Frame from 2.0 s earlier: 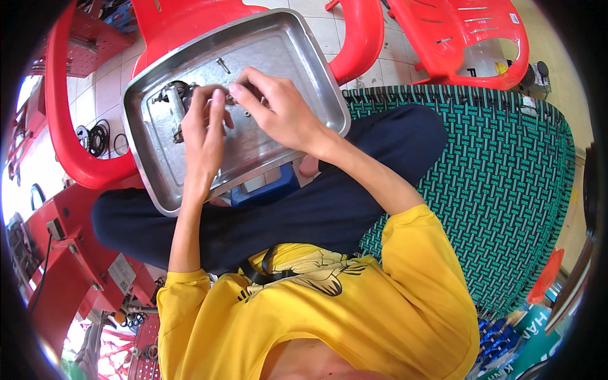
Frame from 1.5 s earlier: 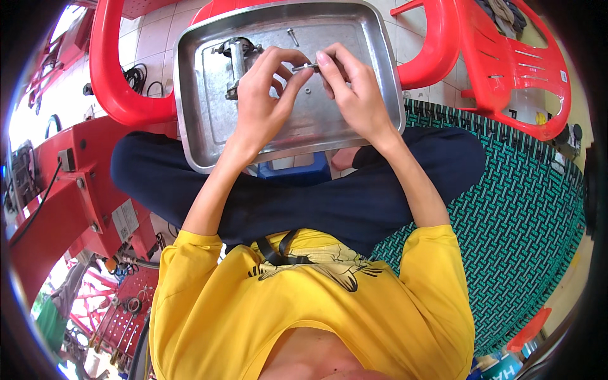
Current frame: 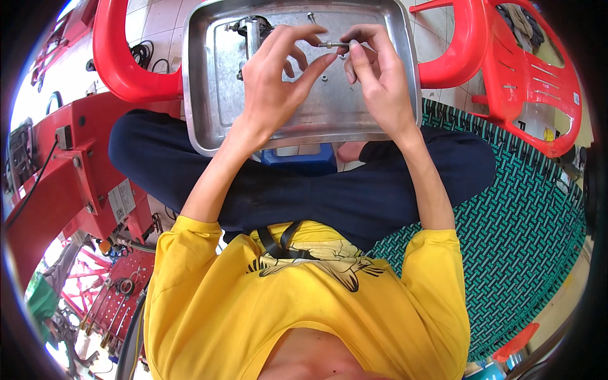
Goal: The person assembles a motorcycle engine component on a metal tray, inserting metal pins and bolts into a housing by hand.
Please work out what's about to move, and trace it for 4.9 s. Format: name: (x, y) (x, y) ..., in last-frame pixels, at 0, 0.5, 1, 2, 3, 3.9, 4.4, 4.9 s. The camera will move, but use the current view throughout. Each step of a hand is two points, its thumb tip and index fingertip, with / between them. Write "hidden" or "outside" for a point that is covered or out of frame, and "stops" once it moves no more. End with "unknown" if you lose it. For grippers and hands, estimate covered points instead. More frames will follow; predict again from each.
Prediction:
small silver bolt: (334, 45) (335, 48) (340, 48) (340, 46) (344, 43) (354, 64) (343, 24) (343, 24)
small hex nut: (329, 45) (325, 50) hidden hidden (342, 54) stops
left hand: (332, 56)/(323, 44) (326, 57)/(321, 53) (333, 56)/(318, 49) (322, 49)/(318, 42) (324, 53)/(311, 38) (296, 37)/(274, 22) stops
right hand: (352, 46)/(345, 40) (350, 48)/(343, 42) (350, 47)/(343, 41) (352, 46)/(346, 40) (356, 43)/(351, 37) (361, 75)/(364, 66) (367, 76)/(368, 52) (348, 72)/(353, 40)

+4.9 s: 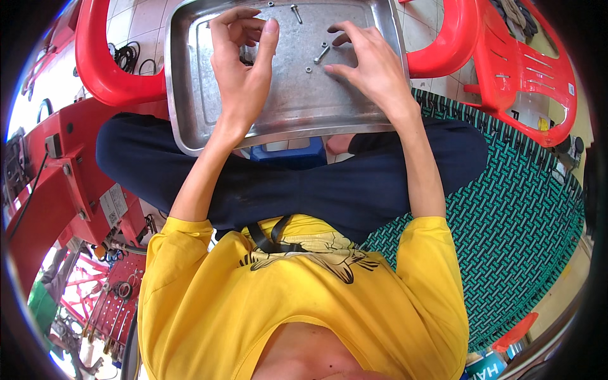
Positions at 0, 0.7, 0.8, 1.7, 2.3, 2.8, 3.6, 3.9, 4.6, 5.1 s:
metal housing with sprocket and shaft: (247, 53) (247, 53) (247, 53) (238, 44) (235, 43) (233, 36) (265, 5) (269, 12) outside outside
large silver hex bolt: hidden hidden hidden (258, 24) (259, 21) (260, 8) outside (315, 8) outside outside
left hand: (274, 28)/(254, 15) (268, 22)/(244, 11) (263, 20)/(238, 8) (247, 30)/(213, 29) (241, 24)/(228, 26) (236, 19)/(234, 28) (269, 28)/outside (275, 45)/outside (266, 11)/outside outside
right hand: (333, 64)/(338, 31) (340, 51)/(349, 24) (339, 50)/(348, 23) (321, 19)/(326, 8) (319, 19)/(323, 5) (311, 21)/(317, 7) (289, 38)/outside (300, 38)/outside (294, 24)/outside (281, 34)/(269, 47)

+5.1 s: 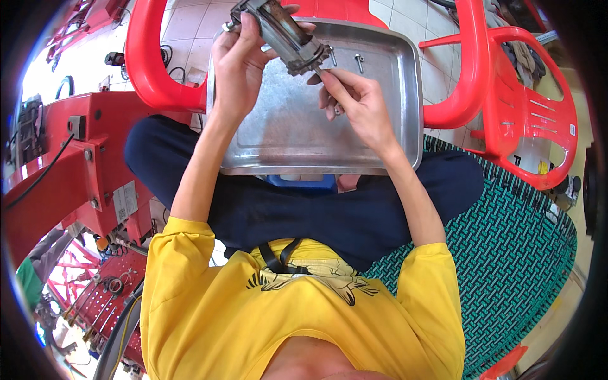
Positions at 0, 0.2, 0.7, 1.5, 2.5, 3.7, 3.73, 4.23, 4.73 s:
metal housing with sprocket and shaft: (283, 34) (279, 32) (281, 33) (288, 39) (305, 53) (334, 67) (334, 67) (329, 60) (330, 61)
large silver hex bolt: (317, 8) (303, 1) outside outside (335, 21) (364, 67) (364, 68) (363, 57) (364, 59)
left hand: (238, 14)/(278, 2) (234, 13)/(280, 4) (238, 16)/(278, 6) (249, 22)/(284, 8) (290, 53)/(296, 21) (334, 99)/(334, 40) (334, 98)/(334, 40) (331, 88)/(324, 33) (333, 89)/(328, 36)
right hand: (323, 78)/(309, 86) (325, 76)/(318, 76) (321, 80)/(322, 78) (323, 79)/(329, 62) (315, 104)/(329, 58) (382, 58)/(374, 81) (382, 58)/(374, 80) (375, 61)/(375, 55) (375, 62)/(376, 53)

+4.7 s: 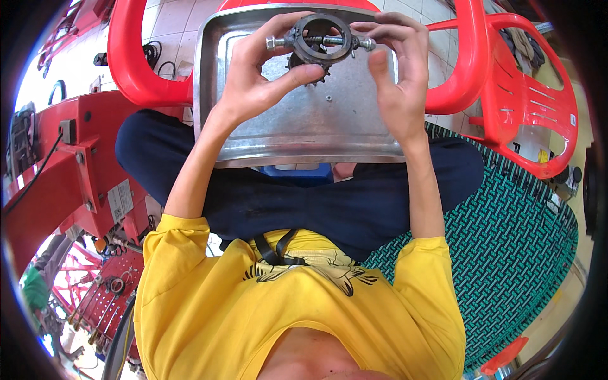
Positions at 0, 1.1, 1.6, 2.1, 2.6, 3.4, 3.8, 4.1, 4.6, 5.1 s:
large silver hex bolt: (353, 42) (352, 38) (356, 42) (358, 49) (353, 35) (358, 39) (356, 35) (359, 45) (359, 37) (367, 48)
left hand: (321, 75)/(313, 20) (318, 72)/(308, 16) (319, 76)/(312, 18) (323, 81)/(316, 22) (314, 72)/(303, 15) (319, 76)/(308, 17) (310, 72)/(298, 16) (319, 77)/(314, 20) (317, 73)/(305, 16) (319, 77)/(314, 19)
right hand: (364, 45)/(366, 36) (365, 41)/(370, 34) (368, 42)/(370, 37) (368, 46)/(368, 39) (381, 39)/(373, 34) (383, 40)/(380, 36) (382, 37)/(381, 34) (370, 45)/(371, 38) (382, 43)/(385, 32) (367, 46)/(370, 38)

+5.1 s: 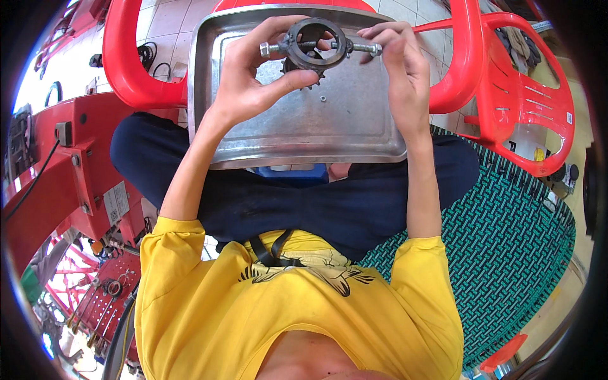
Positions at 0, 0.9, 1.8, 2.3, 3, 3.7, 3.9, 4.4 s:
large silver hex bolt: (361, 47) (358, 42) (360, 42) (360, 37) (362, 36) (371, 45) (370, 50) (379, 49)
left hand: (313, 77)/(308, 20) (311, 73)/(304, 17) (313, 74)/(306, 18) (310, 70)/(302, 16) (311, 71)/(302, 15) (317, 78)/(311, 20) (319, 81)/(314, 24) (325, 83)/(320, 24)
right hand: (361, 46)/(364, 37) (371, 41)/(366, 39) (366, 45)/(373, 36) (376, 40)/(376, 33) (376, 38)/(378, 34) (361, 45)/(363, 44) (358, 50)/(360, 49) (365, 42)/(359, 48)

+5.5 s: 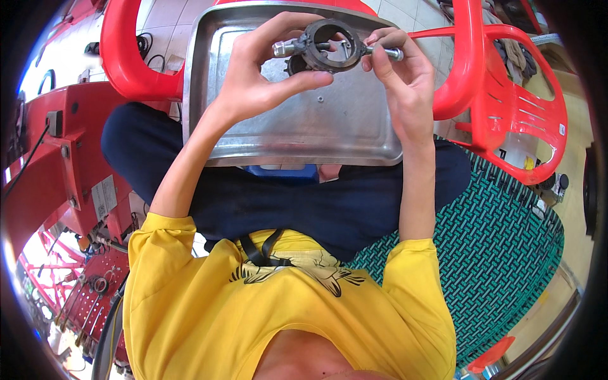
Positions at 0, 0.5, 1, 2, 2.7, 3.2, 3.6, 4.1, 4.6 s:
metal housing with sprocket and shaft: (326, 49) (320, 50) (324, 54) (307, 46) (280, 34) (280, 39) (281, 37) (302, 34) (321, 52)
large silver hex bolt: (384, 51) (383, 57) (389, 64) (385, 53) (356, 75) (356, 80) stops
left hand: (327, 82)/(325, 23) (322, 83)/(324, 23) (324, 89)/(327, 28) (309, 71)/(303, 17) (312, 26)/(293, 10) (314, 37)/(289, 17) (316, 37)/(289, 13) (328, 76)/outside (332, 87)/(323, 22)
right hand: (371, 52)/(372, 45) (374, 46)/(360, 53) (376, 45)/(363, 61) (362, 46)/(370, 32) (350, 76)/(358, 66) (357, 80)/(360, 66) (355, 69)/(359, 52) (348, 61)/(349, 59) (353, 62)/(357, 60)

